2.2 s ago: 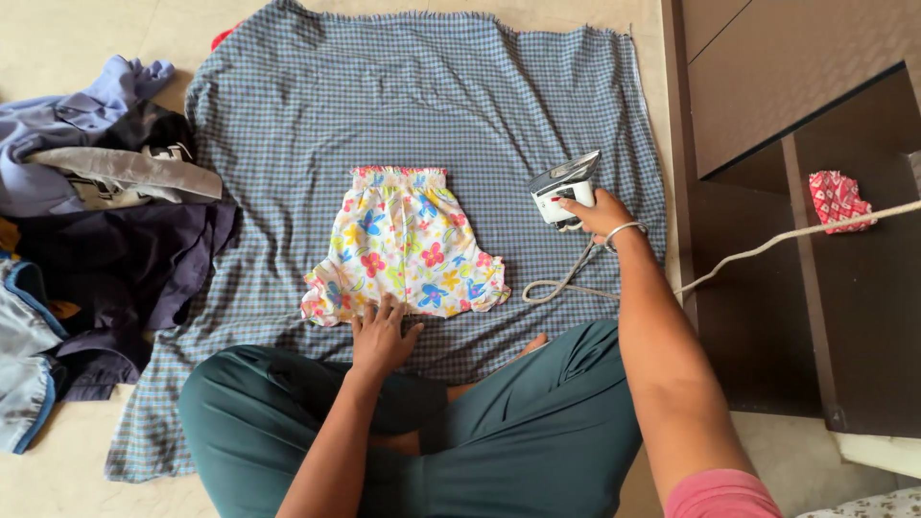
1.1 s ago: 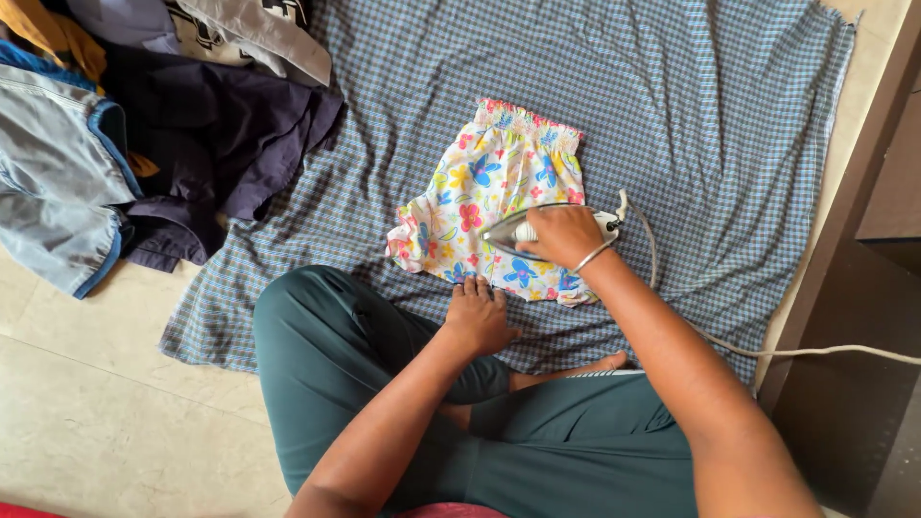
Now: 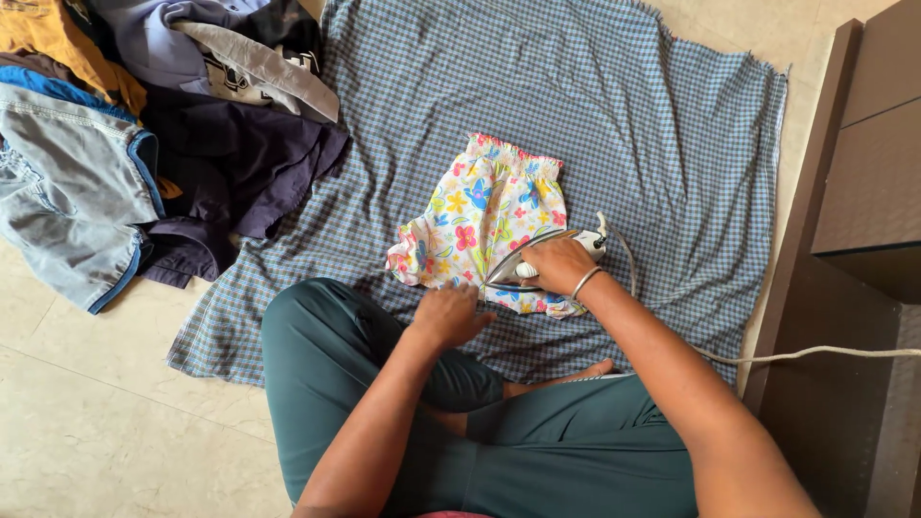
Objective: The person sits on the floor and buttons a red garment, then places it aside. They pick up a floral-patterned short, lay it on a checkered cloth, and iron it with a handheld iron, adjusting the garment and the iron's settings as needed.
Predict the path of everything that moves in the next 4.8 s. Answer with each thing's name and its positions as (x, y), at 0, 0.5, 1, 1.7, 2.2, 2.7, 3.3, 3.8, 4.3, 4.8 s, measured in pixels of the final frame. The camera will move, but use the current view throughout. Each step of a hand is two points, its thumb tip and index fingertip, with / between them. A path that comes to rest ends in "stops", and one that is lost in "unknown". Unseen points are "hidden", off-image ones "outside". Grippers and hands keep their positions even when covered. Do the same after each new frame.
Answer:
white and chrome clothes iron: (541, 265) (562, 226) (561, 259) (550, 251) (574, 237) (537, 246) (530, 246) (546, 233) (490, 236) (499, 227)
left hand: (494, 320)/(471, 294) (480, 288)/(457, 265) (481, 289)/(457, 269) (481, 286)/(458, 270) (482, 287)/(459, 275) (481, 285)/(451, 289) (479, 279)/(449, 267) (478, 277)/(444, 264) (475, 278)/(442, 265) (469, 271)/(438, 260)
right hand: (520, 283)/(535, 260) (533, 206)/(567, 203) (530, 265)/(558, 246) (536, 242)/(562, 234) (558, 222)/(582, 222) (527, 234)/(551, 235) (521, 235)/(545, 234) (538, 217)/(564, 221) (482, 222)/(510, 223) (492, 206)/(519, 210)

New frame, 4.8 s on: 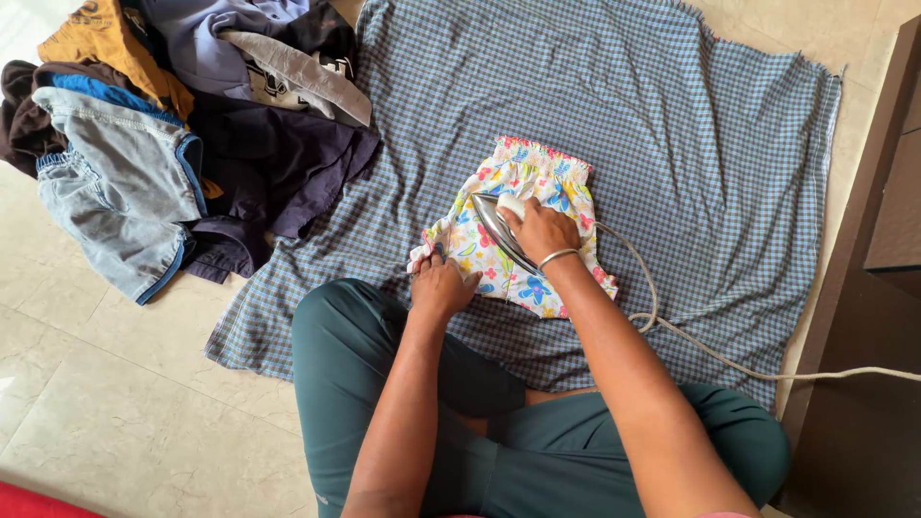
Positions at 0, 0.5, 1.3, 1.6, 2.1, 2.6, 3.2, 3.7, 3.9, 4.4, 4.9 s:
white and chrome clothes iron: (509, 230) (572, 259) (500, 248) (507, 213) (528, 215) (555, 232) (566, 268) (600, 242) (612, 254) (611, 251) (575, 236)
left hand: (480, 275)/(449, 264) (473, 273)/(442, 243) (420, 242)/(413, 239) (418, 245)/(412, 241) (418, 244)/(410, 238) (418, 244)/(409, 237) (420, 243)/(410, 237) (421, 242)/(412, 238) (422, 243)/(412, 239) (485, 263)/(474, 249) (474, 269)/(460, 250)
right hand: (502, 209)/(531, 213) (564, 239)/(589, 234) (490, 239)/(520, 231) (496, 195)/(529, 198) (515, 195)/(549, 200) (548, 214)/(578, 216) (553, 272)/(576, 255) (589, 228)/(618, 230) (600, 245)/(628, 242) (598, 244)/(626, 241) (564, 228)/(588, 219)

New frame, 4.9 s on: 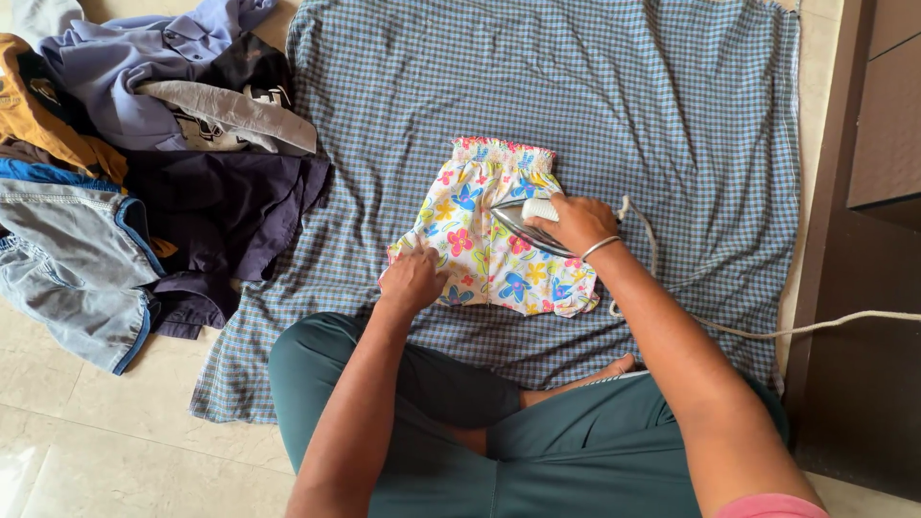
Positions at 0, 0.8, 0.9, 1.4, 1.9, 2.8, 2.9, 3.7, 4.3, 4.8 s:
white and chrome clothes iron: (541, 224) (469, 213) (463, 210) (507, 235) (534, 247) (622, 220) (636, 227) (690, 143) (677, 177) (683, 197)
left hand: (447, 275)/(431, 258) (425, 260)/(406, 252) (424, 260)/(404, 251) (421, 258)/(404, 248) (422, 258)/(403, 250) (421, 262)/(402, 255) (421, 262)/(401, 256) (419, 259)/(401, 256) (422, 257)/(402, 256) (426, 256)/(406, 253)
right hand: (528, 219)/(552, 205) (454, 205)/(486, 197) (449, 203)/(481, 193) (490, 233)/(520, 216) (515, 249)/(543, 231) (606, 206)/(638, 210) (623, 209)/(653, 216) (700, 139)/(704, 137) (681, 190)/(685, 191) (698, 212)/(704, 208)

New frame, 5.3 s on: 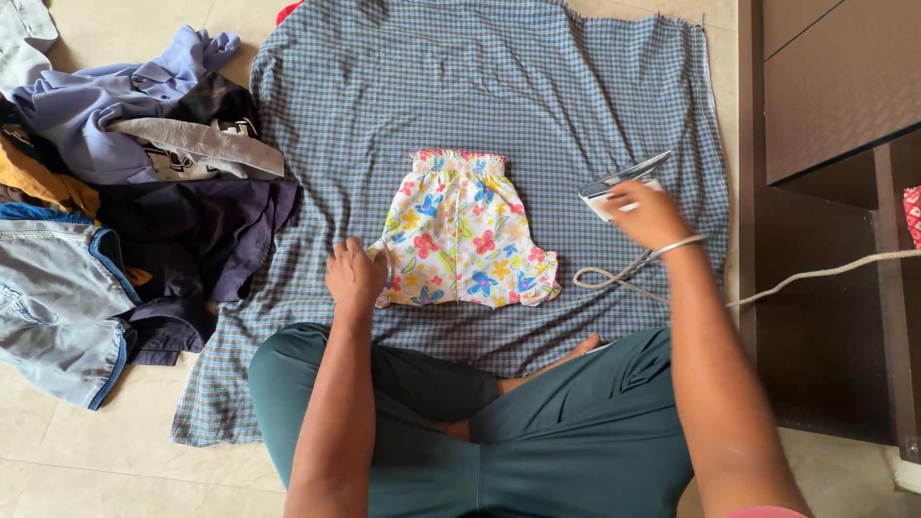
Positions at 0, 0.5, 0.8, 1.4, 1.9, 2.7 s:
floral-patterned shorts: (460, 232) (459, 230) (460, 232) (451, 216) (450, 223) (460, 301)
left hand: (383, 253)/(360, 247) (378, 263)/(365, 258) (393, 256)/(382, 252) (442, 248)/(438, 250) (432, 243)/(432, 234) (409, 258)/(406, 248)
right hand: (594, 212)/(613, 198) (531, 277)/(552, 254) (533, 268)/(542, 260) (457, 255)/(464, 244) (483, 238)/(474, 229) (537, 261)/(533, 247)

